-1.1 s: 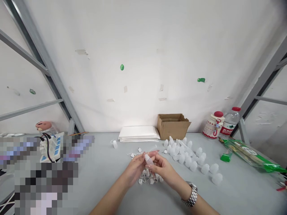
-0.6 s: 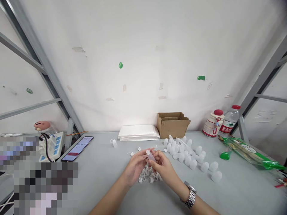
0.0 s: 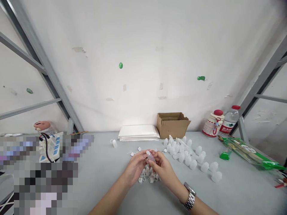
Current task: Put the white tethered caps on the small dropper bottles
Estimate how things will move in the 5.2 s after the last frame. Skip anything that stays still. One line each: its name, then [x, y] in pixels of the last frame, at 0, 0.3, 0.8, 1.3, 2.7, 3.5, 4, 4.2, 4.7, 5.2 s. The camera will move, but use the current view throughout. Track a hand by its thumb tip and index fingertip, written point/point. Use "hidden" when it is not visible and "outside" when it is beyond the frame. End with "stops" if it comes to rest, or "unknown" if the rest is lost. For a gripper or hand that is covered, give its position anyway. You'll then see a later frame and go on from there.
small translucent dropper bottle: [151, 158] [151, 158] [148, 159] [148, 158] [143, 167] [148, 164] [151, 151] [158, 148] [157, 148] [155, 148]
thin white cap tether: hidden hidden [148, 153] [146, 154] [141, 156] [141, 154] [149, 142] [156, 140] [155, 139] [152, 140]
left hand: [147, 155]/[153, 150] [149, 155]/[154, 152] [146, 153]/[152, 149] [146, 155]/[152, 149] [142, 150]/[144, 144] [139, 147]/[140, 143] [137, 145]/[137, 144] [139, 150]/[137, 148] [139, 158]/[142, 157] [138, 162]/[144, 161]
right hand: [148, 160]/[151, 161] [148, 160]/[151, 161] [147, 162]/[145, 162] [147, 162]/[147, 161] [143, 172]/[144, 173] [148, 164]/[146, 167] [155, 153]/[151, 158] [160, 148]/[155, 152] [160, 148]/[154, 151] [158, 150]/[157, 158]

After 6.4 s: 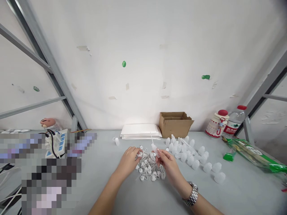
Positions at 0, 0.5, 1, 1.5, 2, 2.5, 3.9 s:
small translucent dropper bottle: [155, 149] [152, 155] [151, 158] [152, 158] [152, 156] [151, 156] [148, 162]
white dropper cap: [140, 153] [144, 150] [146, 153] [148, 154] [148, 153] [146, 153] [143, 159]
thin white cap tether: [152, 140] [146, 144] [143, 147] [143, 148] [151, 146] hidden hidden
left hand: [140, 156]/[143, 152] [143, 148]/[143, 145] [145, 149]/[145, 149] [146, 151]/[147, 150] [146, 150]/[146, 149] [144, 149]/[145, 149] [147, 152]/[146, 153]
right hand: [159, 150]/[156, 157] [153, 155]/[149, 155] [150, 159]/[149, 159] [151, 158]/[150, 161] [152, 156]/[151, 161] [152, 156]/[151, 162] [148, 164]/[149, 167]

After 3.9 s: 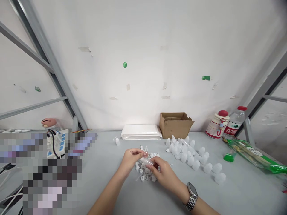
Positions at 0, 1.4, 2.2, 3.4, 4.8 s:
small translucent dropper bottle: [149, 162] [149, 161] [147, 166] [152, 160] [152, 157]
white dropper cap: [143, 159] [143, 157] [141, 162] [147, 156] [146, 153]
left hand: [147, 152]/[147, 153] [136, 145]/[138, 141] [137, 143]/[137, 146] [141, 147]/[141, 152] [143, 147]/[145, 150]
right hand: [149, 165]/[149, 167] [148, 164]/[151, 167] [147, 169]/[150, 171] [152, 164]/[153, 166] [153, 160]/[154, 164]

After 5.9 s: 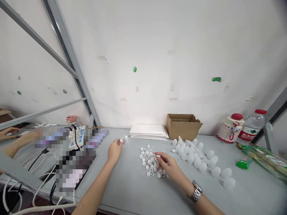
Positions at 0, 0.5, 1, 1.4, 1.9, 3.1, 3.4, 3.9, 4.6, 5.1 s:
thin white cap tether: hidden hidden hidden hidden hidden [148, 144] [153, 147] [152, 147] stops
left hand: [124, 141]/[122, 140] [125, 143]/[122, 140] [126, 142]/[119, 137] [145, 142]/[145, 137] [146, 146]/[146, 147] [148, 145]/[149, 141] [152, 145]/[153, 147] [155, 148]/[154, 152] [155, 149]/[157, 149] [155, 150]/[159, 150]
right hand: [157, 156]/[153, 154] [156, 159]/[152, 156] [156, 159]/[151, 157] [171, 146]/[168, 143] [181, 150]/[182, 151] [161, 153]/[160, 153] [162, 151]/[162, 151] [159, 156]/[158, 156] [156, 157]/[155, 156] [155, 156]/[156, 157]

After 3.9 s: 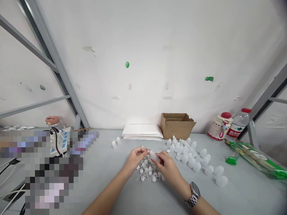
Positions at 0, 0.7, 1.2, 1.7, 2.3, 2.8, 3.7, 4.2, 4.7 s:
left hand: [150, 151]/[149, 154] [150, 153]/[152, 152] [150, 154]/[154, 152] [149, 154]/[156, 155] [148, 154]/[156, 156] [149, 155]/[156, 152] [150, 152]/[155, 155] [153, 156]/[153, 154] [149, 154]/[150, 153]
right hand: [153, 159]/[152, 158] [151, 160]/[150, 159] [150, 159]/[150, 160] [151, 160]/[149, 164] [153, 161]/[149, 167] [152, 159]/[150, 162] [152, 160]/[151, 165] [151, 161]/[153, 161] [151, 162]/[148, 159]

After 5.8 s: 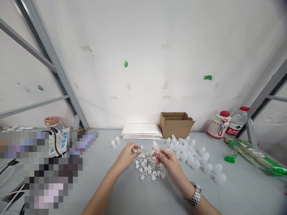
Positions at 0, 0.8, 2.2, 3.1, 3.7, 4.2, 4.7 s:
small translucent dropper bottle: [157, 148] [148, 157] [150, 158] stops
white dropper cap: [133, 150] [144, 151] [146, 152] [148, 152] [147, 150] [148, 153] [147, 153]
thin white cap tether: [154, 139] [141, 145] [140, 146] hidden hidden hidden [152, 147]
left hand: [140, 152]/[139, 149] [142, 147]/[141, 148] [145, 150]/[145, 150] stops
right hand: [158, 152]/[154, 151] [148, 161]/[147, 158] [154, 158]/[148, 163] [151, 157]/[150, 157] [151, 156]/[152, 157] [151, 156]/[153, 158] [150, 157]/[149, 158]

